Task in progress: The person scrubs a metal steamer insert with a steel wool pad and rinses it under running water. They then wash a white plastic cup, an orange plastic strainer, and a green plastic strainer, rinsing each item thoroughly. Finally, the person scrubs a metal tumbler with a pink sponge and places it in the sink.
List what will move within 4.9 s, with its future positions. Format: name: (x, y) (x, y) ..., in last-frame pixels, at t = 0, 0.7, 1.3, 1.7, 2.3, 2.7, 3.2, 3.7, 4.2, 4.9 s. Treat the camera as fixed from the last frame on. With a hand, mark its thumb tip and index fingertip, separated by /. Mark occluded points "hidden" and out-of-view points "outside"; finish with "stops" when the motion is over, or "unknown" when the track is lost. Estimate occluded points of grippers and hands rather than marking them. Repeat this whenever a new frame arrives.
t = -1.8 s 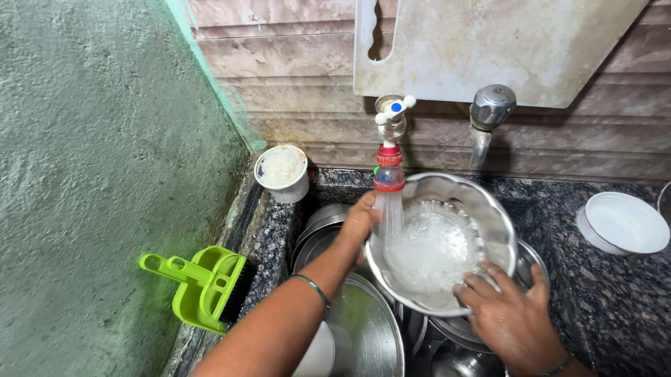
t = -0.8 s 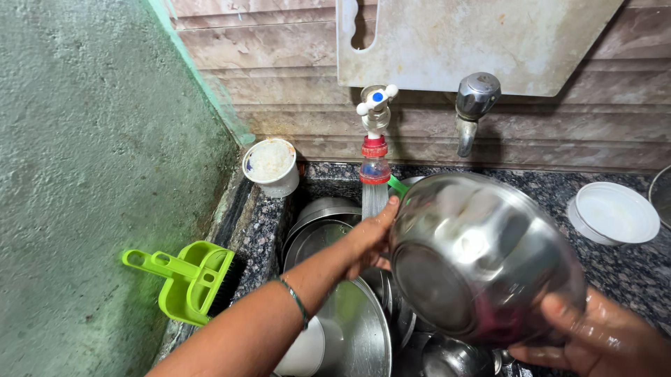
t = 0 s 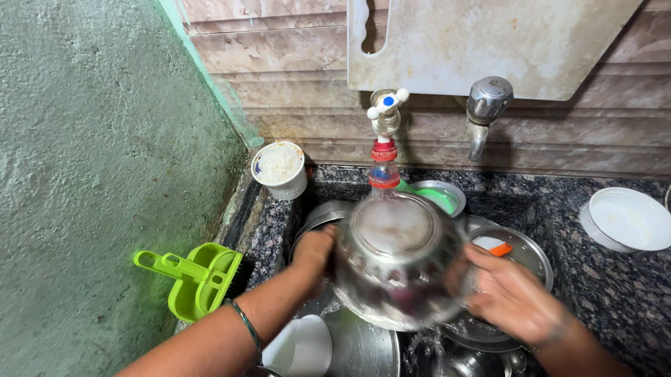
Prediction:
fluted steel bowl: (401, 260) (571, 262) outside hidden hidden hidden hidden hidden hidden hidden
left hand: (329, 221)/(331, 238) (449, 64)/(419, 94) (462, 88)/(436, 81) (530, 249)/(515, 225) (533, 345)/(520, 341) (500, 340)/(491, 331) (533, 279)/(506, 284) (526, 249)/(502, 220) (531, 256)/(510, 222) (529, 254)/(509, 223)
right hand: (476, 249)/(454, 252) outside outside unknown

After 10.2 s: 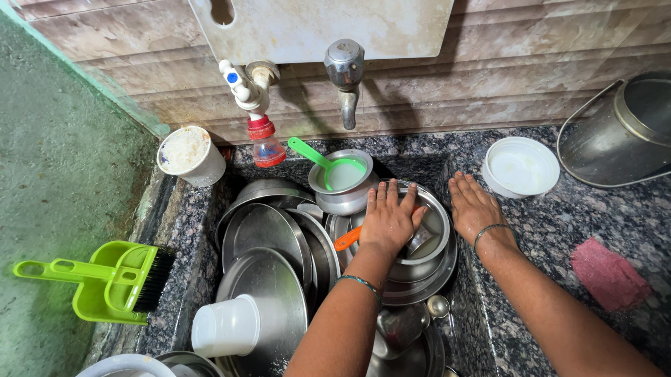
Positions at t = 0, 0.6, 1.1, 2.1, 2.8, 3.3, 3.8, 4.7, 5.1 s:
left hand: (424, 210)/(411, 183) (423, 210)/(410, 182) (423, 210)/(410, 183) (423, 210)/(410, 182) (423, 210)/(410, 182) (431, 216)/(414, 182) (467, 197)/(486, 209) (350, 209)/(340, 207) (255, 315)/(250, 289)
right hand: (457, 204)/(453, 179) (457, 204)/(453, 179) (457, 204)/(453, 179) (456, 204)/(452, 179) (456, 204)/(453, 179) (454, 204)/(451, 182) (461, 144)/(467, 129) (432, 214)/(427, 203) (457, 222)/(452, 206)

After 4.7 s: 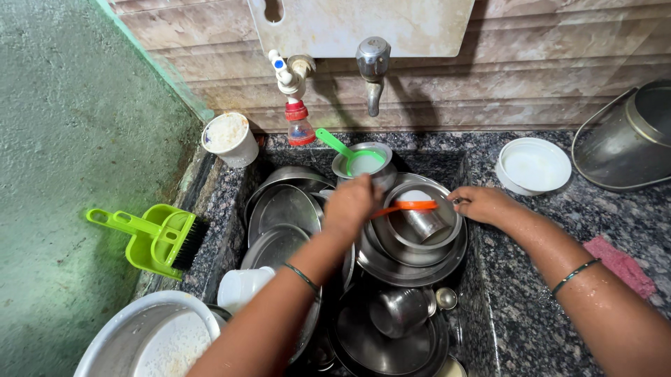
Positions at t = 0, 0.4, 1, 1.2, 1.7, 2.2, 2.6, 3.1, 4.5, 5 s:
white plastic cup: (242, 288) (242, 288) (266, 293) (267, 291) (281, 253) (428, 218) (476, 215) (478, 237) (300, 156) (310, 164)
pink scrubbing sponge: (624, 266) (624, 266) (624, 278) (618, 275) (591, 240) (478, 233) (488, 250) (564, 226) (240, 59) (241, 71)
left hand: (375, 190)/(366, 188) (279, 281)/(276, 259) (254, 303)/(248, 285) (251, 302)/(256, 269) (259, 272)/(258, 246) (408, 241)/(401, 199) (451, 256)/(447, 205) (457, 266)/(431, 242) (313, 171)/(304, 175) (321, 182)/(309, 177)
right hand: (453, 208)/(449, 198) (477, 216)/(473, 201) (601, 264)/(602, 248) (601, 280)/(612, 248) (569, 224)/(587, 221) (436, 211)/(424, 206) (478, 260)/(451, 240) (529, 214)/(515, 188) (331, 92)/(313, 81) (319, 107)/(307, 96)

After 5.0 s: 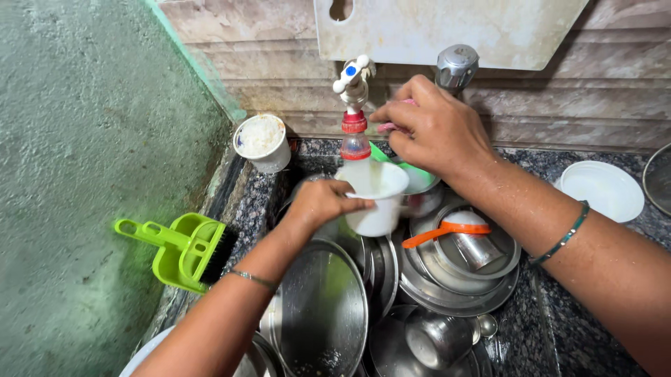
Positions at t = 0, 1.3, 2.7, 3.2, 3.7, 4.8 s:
white plastic cup: (374, 197) (426, 355) (406, 359) stops
pink scrubbing sponge: (392, 120) (404, 141) outside outside outside hidden
orange plastic strainer: (459, 225) (459, 225) (578, 230) (613, 320) (578, 310) (640, 350)
left hand: (368, 208)/(350, 198) (442, 310)/(407, 335) (550, 265)/(528, 239) (590, 359)/(558, 333) (604, 320)/(550, 277) (653, 318)/(661, 310)
right hand: (391, 133)/(378, 119) (382, 157)/(407, 133) outside/(670, 361) outside outside (659, 294)/(641, 276)

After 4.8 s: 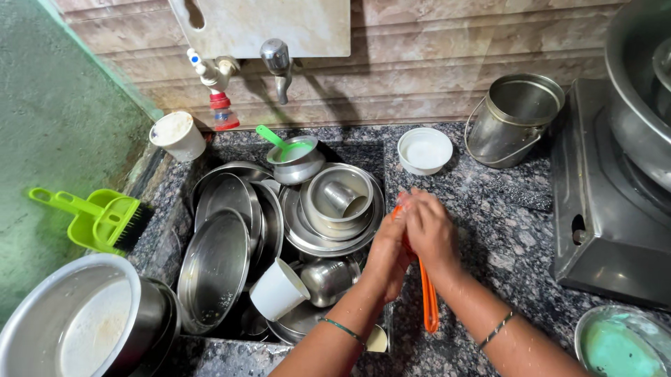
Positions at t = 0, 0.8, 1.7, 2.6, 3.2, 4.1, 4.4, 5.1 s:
pink scrubbing sponge: hidden (392, 206) (343, 201) (342, 193) (337, 221) (319, 192) (396, 164) (335, 177)
orange plastic strainer: (413, 246) (369, 220) (340, 210) (341, 203) (335, 205) (338, 211) (354, 197) (364, 204)
left hand: (401, 215)/(414, 212) (349, 195)/(363, 192) (328, 176)/(355, 180) (334, 171)/(360, 172) (323, 176)/(345, 180) (329, 174)/(352, 169) (341, 171)/(351, 179) (344, 177)/(356, 176)
right hand: (412, 202)/(408, 194) (384, 192)/(377, 185) (337, 205)/(336, 197) (345, 194)/(344, 184) (342, 214)/(334, 204) (333, 194)/(325, 186) (401, 155)/(394, 141) (341, 186)/(344, 169)

